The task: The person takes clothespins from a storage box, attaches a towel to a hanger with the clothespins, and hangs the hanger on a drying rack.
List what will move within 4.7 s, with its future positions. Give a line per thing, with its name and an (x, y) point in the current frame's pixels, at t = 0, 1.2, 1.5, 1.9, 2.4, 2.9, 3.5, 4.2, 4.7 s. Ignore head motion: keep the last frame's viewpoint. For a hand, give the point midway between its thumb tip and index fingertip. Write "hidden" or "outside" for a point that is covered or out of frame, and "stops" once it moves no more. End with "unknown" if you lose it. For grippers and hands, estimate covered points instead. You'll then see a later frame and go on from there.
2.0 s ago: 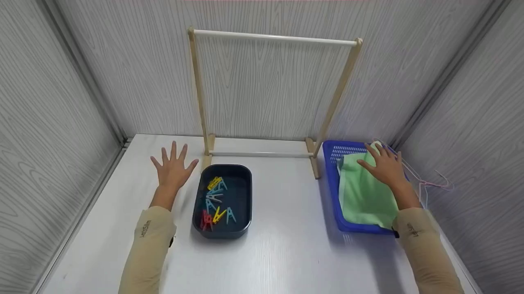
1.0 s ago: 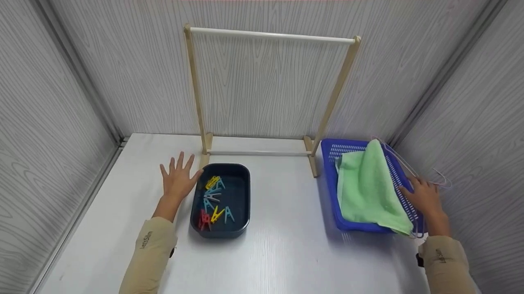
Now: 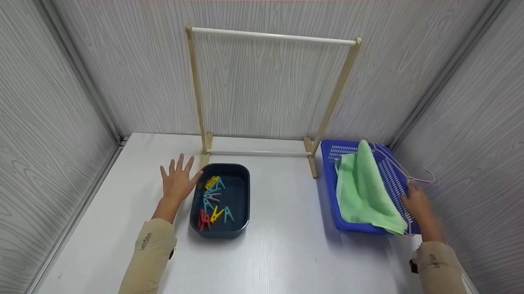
left hand: (194, 160) (206, 170) (211, 176) (216, 184) (220, 196) (225, 202) (226, 213) (230, 215) (231, 218)
right hand: (402, 184) (410, 189) (410, 191) stops

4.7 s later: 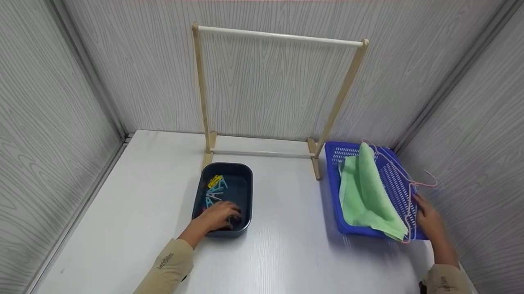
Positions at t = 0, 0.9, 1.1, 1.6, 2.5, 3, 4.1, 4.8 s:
blue clothespin: (231, 219) hidden hidden (234, 214) (233, 201) (232, 198) stops
left hand: (233, 218) (230, 214) (230, 213) (233, 210) (233, 196) (233, 193) stops

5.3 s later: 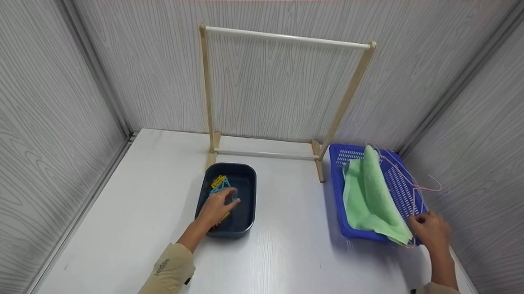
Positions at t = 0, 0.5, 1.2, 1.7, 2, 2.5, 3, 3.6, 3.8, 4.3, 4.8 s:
pink wire hanger: (415, 188) (421, 170) (412, 166) (407, 161) (405, 163) (414, 166) (416, 159) (412, 149) (410, 149) (408, 145) (407, 137)
light green towel: (376, 196) (377, 196) (379, 197) (377, 196) (375, 197) (376, 198) (377, 196) (375, 191) (374, 191) (372, 188) (371, 185)
blue clothespin: (235, 195) (235, 196) (236, 195) (236, 196) (236, 196) (236, 196) (234, 193) (236, 189) (236, 189) (235, 187) (234, 183)
left hand: (235, 191) (236, 192) (237, 192) (236, 191) (237, 192) (237, 192) (236, 189) (237, 186) (237, 186) (236, 183) (235, 180)
right hand: (409, 217) (419, 207) (421, 213) (425, 210) (428, 215) (433, 217) (436, 216) (434, 209) (433, 209) (434, 206) (437, 199)

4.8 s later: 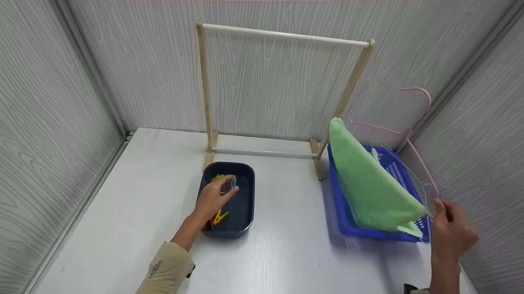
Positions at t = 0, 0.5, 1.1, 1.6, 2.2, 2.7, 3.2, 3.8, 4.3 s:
pink wire hanger: (405, 136) (399, 128) (388, 122) (379, 117) (359, 120) (347, 121) (340, 120) (332, 126) (331, 127)
light green towel: (370, 183) (365, 177) (356, 169) (343, 162) (328, 164) (313, 167) (302, 166) (296, 172) (295, 174)
left hand: (233, 179) (234, 178) (231, 179) (231, 178) (230, 177) (231, 176) (231, 174) (232, 170) (236, 169)
right hand: (435, 197) (433, 190) (422, 183) (412, 175) (398, 174) (389, 172) (381, 169) (375, 173) (374, 175)

